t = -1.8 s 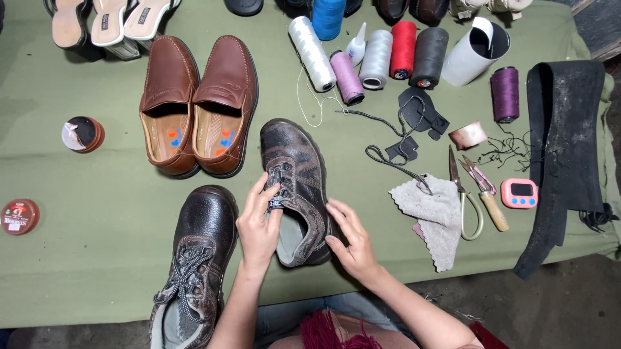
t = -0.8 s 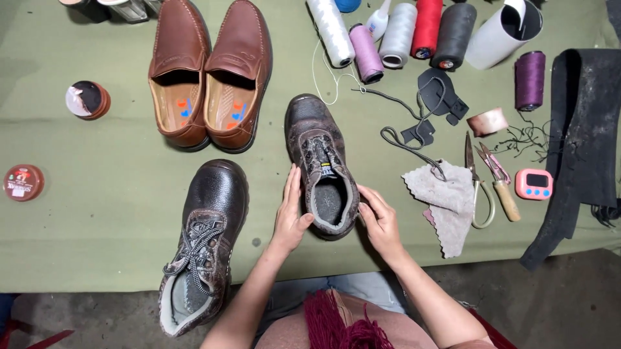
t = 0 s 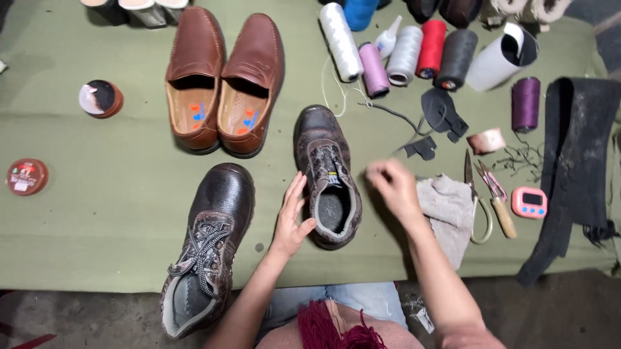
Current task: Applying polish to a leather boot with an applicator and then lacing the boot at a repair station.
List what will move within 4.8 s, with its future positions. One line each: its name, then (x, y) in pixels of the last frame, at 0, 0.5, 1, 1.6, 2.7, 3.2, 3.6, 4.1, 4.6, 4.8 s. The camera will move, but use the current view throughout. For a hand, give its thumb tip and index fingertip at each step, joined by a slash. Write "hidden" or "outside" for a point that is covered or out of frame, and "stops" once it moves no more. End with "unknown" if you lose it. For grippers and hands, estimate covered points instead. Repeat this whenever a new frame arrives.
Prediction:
scuffed dark leather work boot: (326, 174) (327, 177) (327, 177) (327, 177) (340, 211) (347, 185) (332, 183) (328, 175) stops
dark speckled shoelace: (411, 136) (407, 181) (426, 187) (361, 197) (388, 172) (391, 181) (387, 191) (385, 187) stops
left hand: (318, 223)/(304, 177) (371, 272)/(348, 200) (249, 270)/(272, 270) (384, 272)/(378, 270) (313, 266)/(323, 267) (299, 138)/(300, 144) (323, 145)/(327, 137) (337, 214)/(332, 204) (337, 201)/(333, 200) (335, 203)/(335, 201)
right hand: (368, 175)/(369, 168) (409, 245)/(399, 238) (537, 206)/(541, 204) (379, 244)/(360, 236) (411, 159)/(395, 157) (398, 195)/(388, 196) (368, 220)/(357, 215) (360, 207)/(357, 199) (355, 204)/(351, 198) (351, 203)/(349, 197)

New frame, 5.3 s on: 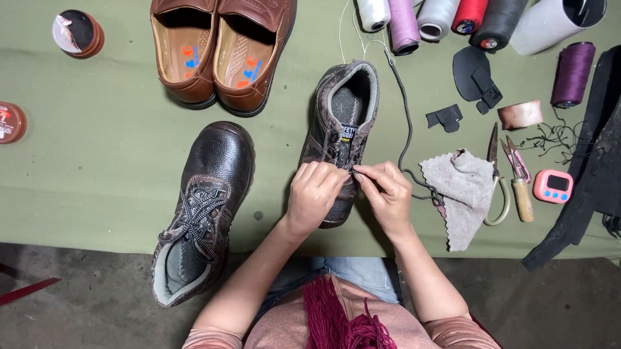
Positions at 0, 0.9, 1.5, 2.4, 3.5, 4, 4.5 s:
scuffed dark leather work boot: (340, 142) (339, 146) (340, 145) (334, 156) stops
dark speckled shoelace: (403, 157) (402, 158) (401, 159) (378, 171) (385, 209) (377, 201) (379, 219)
left hand: (346, 174)/(346, 173) (331, 177)/(322, 166) (328, 179)/(326, 172) (297, 182)/(298, 184) (267, 314)/(268, 302) (365, 211)/(381, 186) (379, 218)/(389, 223)
right hand: (358, 174)/(356, 166) (357, 186)/(354, 178) (343, 175)/(344, 174) (377, 175)/(379, 159) (547, 189)/(527, 178) (390, 205)/(386, 197) (396, 214)/(395, 168)

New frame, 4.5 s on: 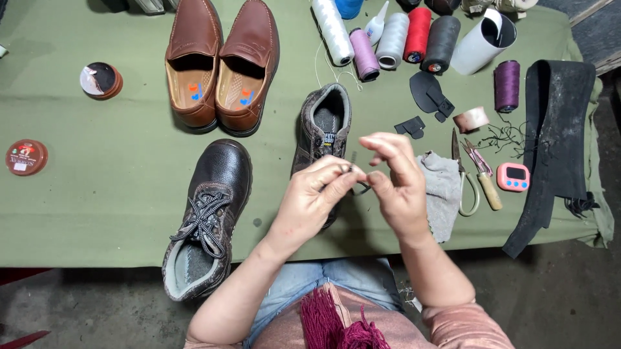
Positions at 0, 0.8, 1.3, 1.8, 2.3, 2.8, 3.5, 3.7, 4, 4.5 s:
dark speckled shoelace: (356, 179) (404, 157) (455, 157) (417, 151) (449, 128) (422, 110) (463, 110) (457, 121) (441, 126) (427, 118)
left hand: (355, 175)/(365, 183) (362, 185)/(375, 168) (336, 150)/(345, 134) (380, 134)/(395, 103) (449, 147)/(463, 109) (408, 131)/(414, 117) (382, 161)/(405, 131) (361, 164)/(382, 129) (334, 167)/(334, 156) (319, 171)/(323, 166)
right hand: (368, 172)/(364, 141) (501, 122)/(497, 137) outside (553, 179)/(532, 180) (528, 95)/(544, 79) (432, 111)/(443, 49) outside/(602, 28) outside/(606, 43) outside/(609, 55) outside/(604, 0)

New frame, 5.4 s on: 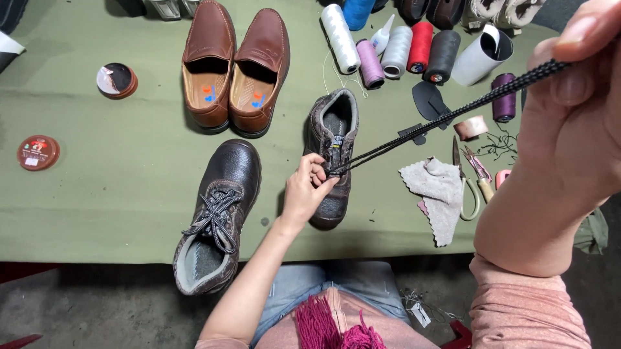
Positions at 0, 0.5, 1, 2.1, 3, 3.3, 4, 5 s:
dark speckled shoelace: (437, 122) (445, 146) (410, 171) (322, 193) (332, 216) (362, 232) (347, 182) (332, 165)
left hand: (338, 180)/(322, 164) (331, 180)/(332, 172) (321, 181)/(324, 180) (375, 252)/(390, 235) (358, 246)/(359, 248) (350, 224)/(348, 213) (332, 163)/(320, 162) (322, 164)/(322, 164)
right hand: (619, 48)/(580, 61) (596, 128)/(595, 142) unknown

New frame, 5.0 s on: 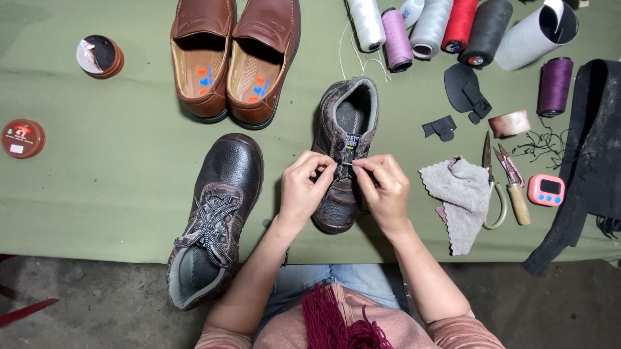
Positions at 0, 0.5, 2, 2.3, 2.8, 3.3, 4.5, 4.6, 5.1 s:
dark speckled shoelace: (345, 169) (341, 169) (330, 184) (304, 175) (341, 178) (370, 180) (345, 177) (347, 177) (352, 181)
left hand: (334, 167)/(334, 167) (335, 169)/(336, 167) (327, 194)/(331, 186) (337, 205)/(339, 182) (313, 185)/(321, 183) (271, 168)/(283, 171) (349, 179)/(352, 173) (351, 176)/(353, 171) (356, 171)/(355, 170)
right hand: (356, 166)/(354, 161) (350, 166)/(349, 163) (271, 282)/(238, 209) (356, 203)/(357, 182) (458, 221)/(447, 215) (613, 194)/(596, 209) (359, 175)/(366, 161) stops

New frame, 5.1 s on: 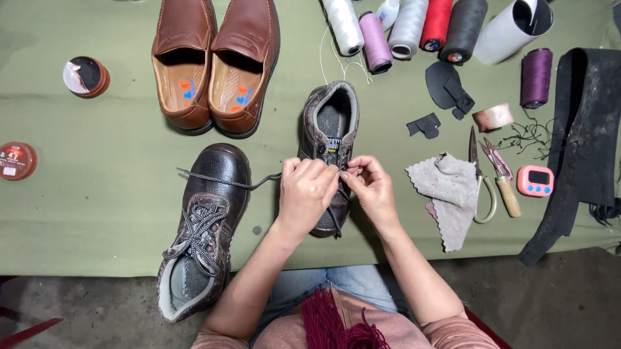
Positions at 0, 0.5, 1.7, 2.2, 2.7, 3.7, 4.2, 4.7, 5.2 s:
scuffed dark leather work boot: (329, 157) (329, 157) (326, 163) (323, 159) (328, 162) (325, 161) (324, 161) (324, 162) (294, 179)
dark speckled shoelace: (337, 182) (337, 182) (369, 170) (373, 173) (329, 167) (322, 156) (314, 158) (366, 140) (280, 187)
left hand: (338, 173)/(338, 171) (341, 169)/(338, 169) (282, 166)/(295, 180) (330, 189)/(334, 204) (328, 162)/(315, 148) (321, 160)/(319, 152) (317, 156)/(317, 153) (311, 163)/(315, 154) (207, 206)/(216, 195)
right hand: (342, 176)/(350, 165) (344, 172)/(347, 163) (608, 178)/(598, 185) outside (354, 167)/(354, 152) (334, 154)/(330, 151) (321, 158)/(319, 153) outside (313, 122)/(298, 78)

